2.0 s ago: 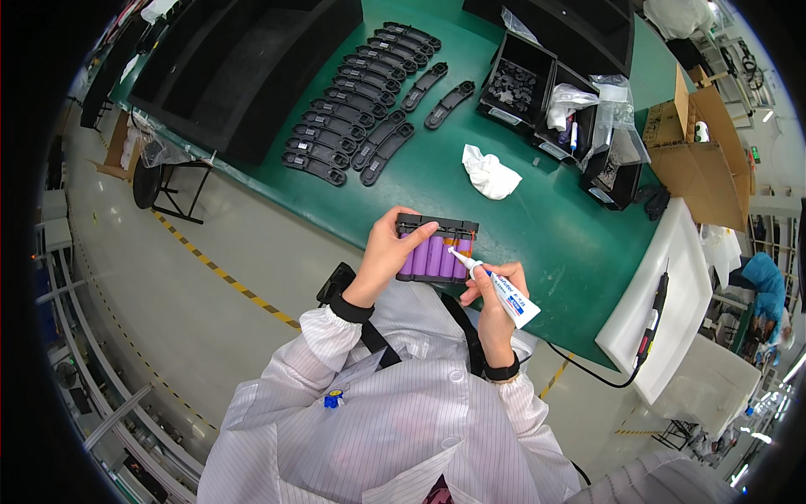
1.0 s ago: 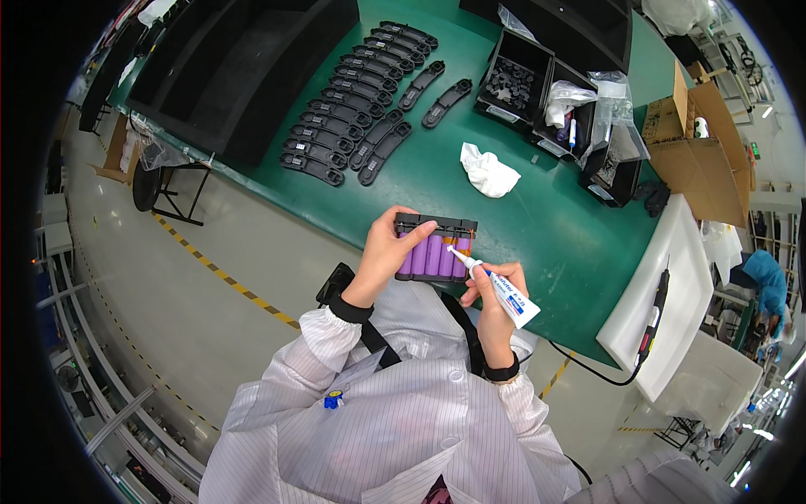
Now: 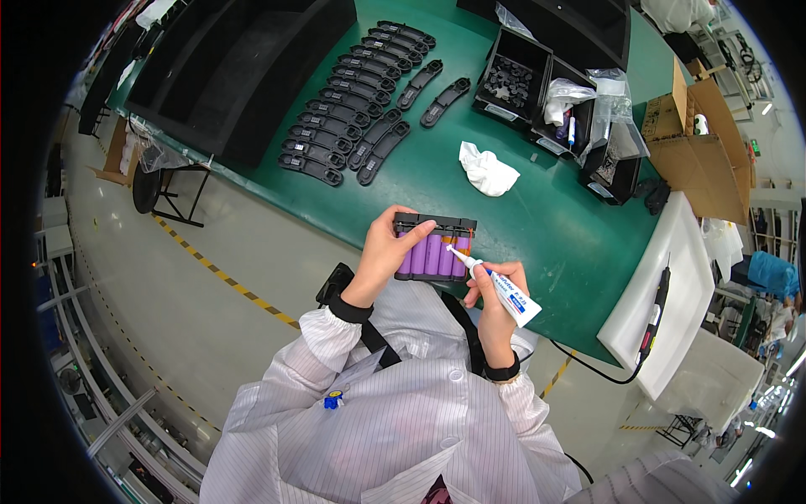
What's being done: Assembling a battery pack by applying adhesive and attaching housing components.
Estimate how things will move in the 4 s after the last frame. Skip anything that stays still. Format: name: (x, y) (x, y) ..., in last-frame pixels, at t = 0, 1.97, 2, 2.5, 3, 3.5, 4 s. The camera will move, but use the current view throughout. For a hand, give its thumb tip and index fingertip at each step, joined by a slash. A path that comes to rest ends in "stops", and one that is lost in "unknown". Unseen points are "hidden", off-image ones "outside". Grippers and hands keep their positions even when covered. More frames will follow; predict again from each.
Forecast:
purple-cell battery pack with black end caps: (433, 249) (434, 261) (431, 259) (185, 56) (177, 63) (191, 59) (186, 67)
white adhesive tube: (506, 291) (543, 218) stops
left hand: (430, 222)/(419, 220) (427, 272)/(429, 240) (422, 270)/(423, 236) (177, 61)/(167, 61) (174, 64)/(164, 65) (185, 63)/(177, 63) (177, 73)/(171, 70)
right hand: (479, 269)/(488, 269) (450, 279)/(469, 264) (446, 276)/(465, 258) (464, 274)/(472, 251) (442, 250)/(450, 230) (435, 249)/(444, 231) (428, 246)/(433, 228)

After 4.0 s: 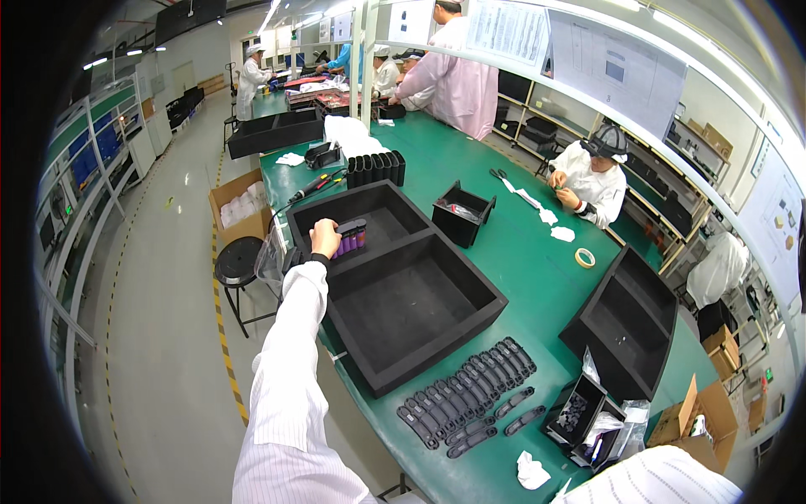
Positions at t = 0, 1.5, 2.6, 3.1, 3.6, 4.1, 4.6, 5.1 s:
purple-cell battery pack with black end caps: (348, 238) (403, 313) (432, 397) (425, 394) (392, 292) (352, 224) (351, 228) (344, 230)
left hand: (339, 236)/(337, 227) (376, 316)/(391, 292) (396, 398)/(424, 372) (396, 391)/(417, 367) (374, 285)/(383, 265) (345, 220)/(340, 211) (343, 224)/(332, 213) (300, 220)/(308, 223)
right hand: (464, 502)/(472, 492) outside outside outside outside (510, 469)/(514, 461) stops

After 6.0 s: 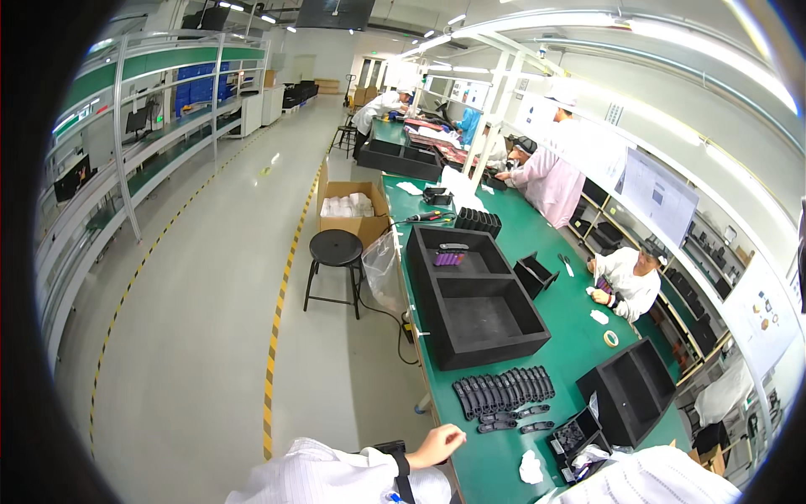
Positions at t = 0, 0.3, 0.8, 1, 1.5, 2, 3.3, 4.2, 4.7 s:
white adhesive tube: outside outside outside outside outside outside outside (535, 503) outside
left hand: (461, 437)/(460, 438) (466, 491)/(472, 484) outside outside outside outside outside (536, 496)/(549, 499) (518, 466)/(520, 467)
right hand: (463, 459)/(467, 448) (437, 458)/(440, 446) (417, 457)/(420, 444) (417, 457)/(419, 444) (434, 464)/(437, 451) (455, 477)/(459, 465) outside/(452, 501) outside outside

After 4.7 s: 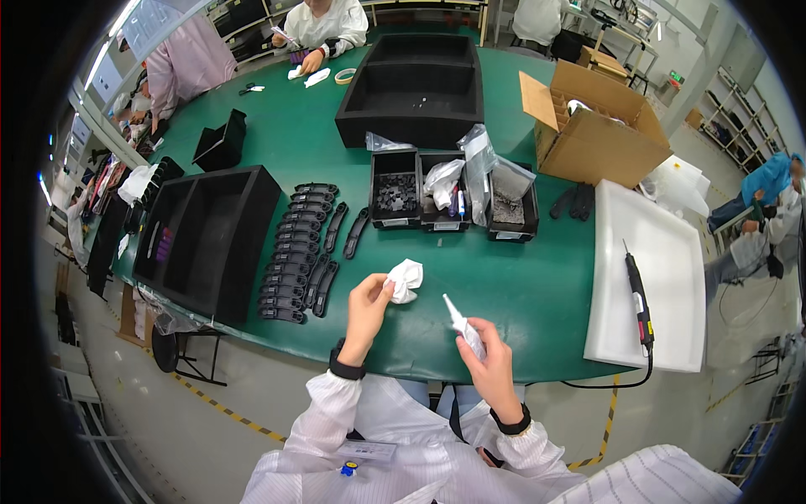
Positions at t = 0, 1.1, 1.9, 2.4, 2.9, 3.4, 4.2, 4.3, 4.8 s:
white adhesive tube: (467, 331) (463, 399) (436, 395) (415, 400) (421, 386) (423, 384) (441, 274) (436, 268) (435, 263)
crumpled white tissue: (404, 281) (376, 353) (393, 373) (409, 372) (382, 361) (378, 360) (374, 272) stops
left hand: (392, 287)/(397, 283) (368, 350)/(365, 353) (386, 355)/(388, 369) (403, 367)/(402, 370) (365, 352)/(376, 347) (372, 352)/(369, 363) (383, 302)/(359, 277) (385, 309)/(360, 282) (399, 329)/(375, 304)
right hand: (460, 342)/(469, 325) (422, 391)/(419, 371) (426, 396)/(426, 369) (425, 396)/(431, 376) (431, 397)/(434, 375) (440, 393)/(442, 373) (451, 288)/(452, 266) (444, 283)/(446, 261) (464, 248)/(464, 244)

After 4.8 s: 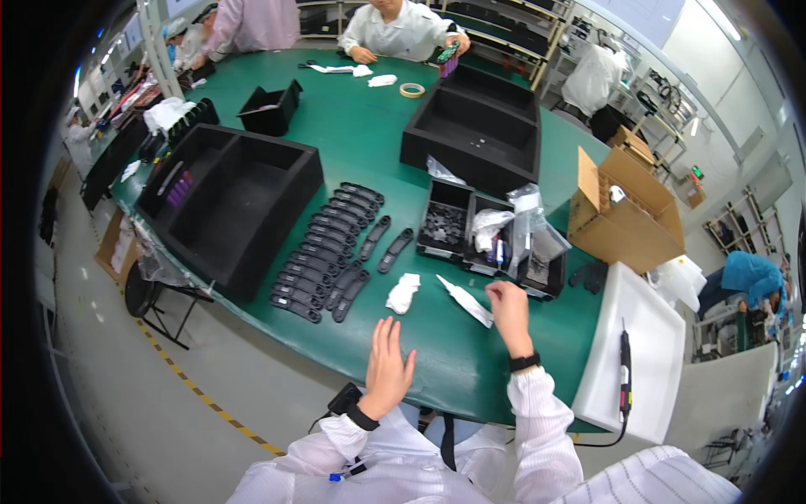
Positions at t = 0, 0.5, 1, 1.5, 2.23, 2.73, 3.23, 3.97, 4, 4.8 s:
tiny clear plastic piece: hidden hidden (453, 357) (438, 396) (438, 392) (439, 381) (435, 374) hidden hidden hidden
left hand: (411, 353)/(395, 324) (404, 353)/(401, 335) (406, 369)/(407, 358) (431, 400)/(435, 394) (432, 397)/(436, 391) (435, 385)/(441, 382) (433, 377)/(441, 374) (383, 338)/(389, 332) stops
right hand: (488, 292)/(488, 289) (470, 284)/(474, 281) (456, 361)/(453, 349) (442, 399)/(442, 386) (443, 396)/(442, 383) (445, 383)/(446, 373) (443, 372)/(443, 364) (483, 287)/(483, 286) (483, 287)/(484, 286) (509, 236)/(506, 232)

